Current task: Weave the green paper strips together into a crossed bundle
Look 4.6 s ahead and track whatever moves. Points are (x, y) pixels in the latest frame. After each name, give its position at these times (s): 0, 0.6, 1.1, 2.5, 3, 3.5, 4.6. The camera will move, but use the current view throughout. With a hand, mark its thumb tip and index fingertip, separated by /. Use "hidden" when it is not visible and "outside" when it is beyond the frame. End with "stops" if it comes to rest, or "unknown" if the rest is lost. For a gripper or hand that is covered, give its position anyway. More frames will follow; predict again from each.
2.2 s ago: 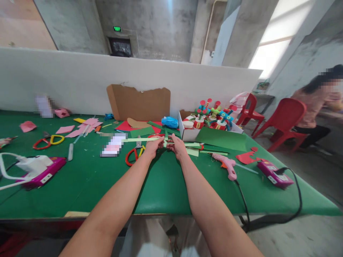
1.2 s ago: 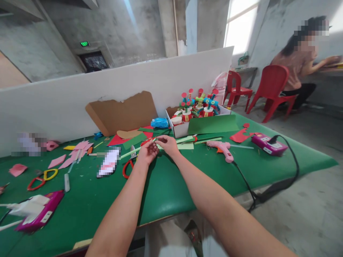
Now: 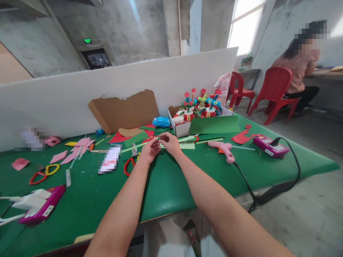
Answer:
right hand: (159, 140)/(159, 138) (158, 141)/(157, 138) (159, 141)/(157, 138) (165, 135)/(166, 135) (166, 134)/(165, 135) (161, 135)/(163, 137) (158, 138)/(163, 139)

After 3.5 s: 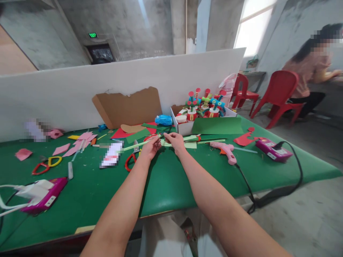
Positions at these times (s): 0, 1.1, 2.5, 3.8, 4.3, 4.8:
woven light and dark green paper strips: (153, 140) (156, 138) (157, 133) (166, 130) (163, 132) (163, 133)

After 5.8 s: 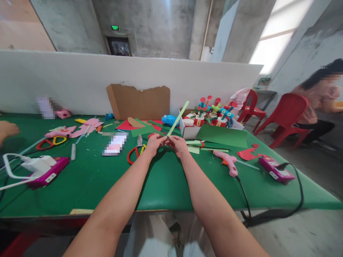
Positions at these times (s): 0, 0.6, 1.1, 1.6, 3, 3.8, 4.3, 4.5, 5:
woven light and dark green paper strips: (169, 133) (171, 134) (171, 134) (172, 135) (173, 136) (173, 136) (177, 136) (181, 135) (177, 137)
left hand: (170, 136)/(164, 139) (170, 136)/(165, 139) (169, 136)/(164, 139) (170, 136)/(165, 139) (171, 137)/(168, 140) (161, 129)/(157, 135) (141, 124)/(140, 126) (136, 123)/(135, 126) (174, 137)/(169, 139)
right hand: (167, 135)/(168, 137) (167, 135)/(170, 137) (167, 135)/(170, 137) (166, 136)/(169, 138) (168, 135)/(169, 138) (167, 139)/(169, 144) (173, 142)/(175, 145) (174, 140)/(176, 143) (170, 136)/(172, 138)

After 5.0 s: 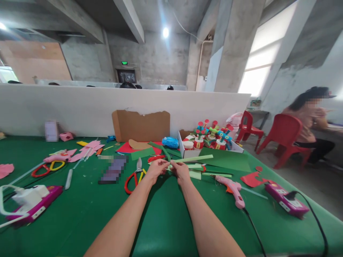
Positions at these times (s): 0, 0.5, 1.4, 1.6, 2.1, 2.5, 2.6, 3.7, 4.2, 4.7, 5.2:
woven light and dark green paper strips: (176, 161) (173, 161) (171, 160) (172, 160) (164, 165) (160, 165) (160, 165) (161, 160) stops

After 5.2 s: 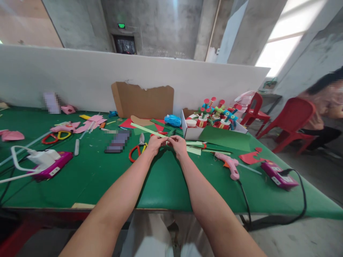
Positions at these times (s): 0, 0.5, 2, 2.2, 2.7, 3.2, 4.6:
right hand: (167, 136)/(169, 138) (168, 137)/(170, 138) (169, 136)/(172, 142) (170, 136)/(172, 142) (171, 132)/(173, 140) (192, 122)/(191, 132) (172, 139)/(171, 140)

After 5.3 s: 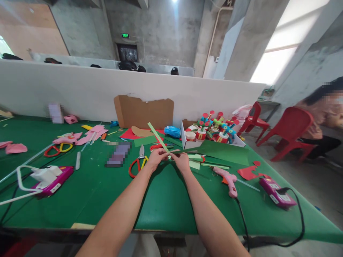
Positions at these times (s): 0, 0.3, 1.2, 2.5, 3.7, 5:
left hand: (172, 153)/(168, 154) (172, 154)/(169, 154) (172, 154)/(169, 154) (167, 148)/(165, 151) (175, 154)/(171, 155) (170, 153)/(165, 157)
right hand: (170, 153)/(170, 153) (170, 153)/(169, 153) (169, 154)/(171, 156) (172, 153)/(175, 155) (171, 150)/(173, 152) (196, 143)/(195, 150)

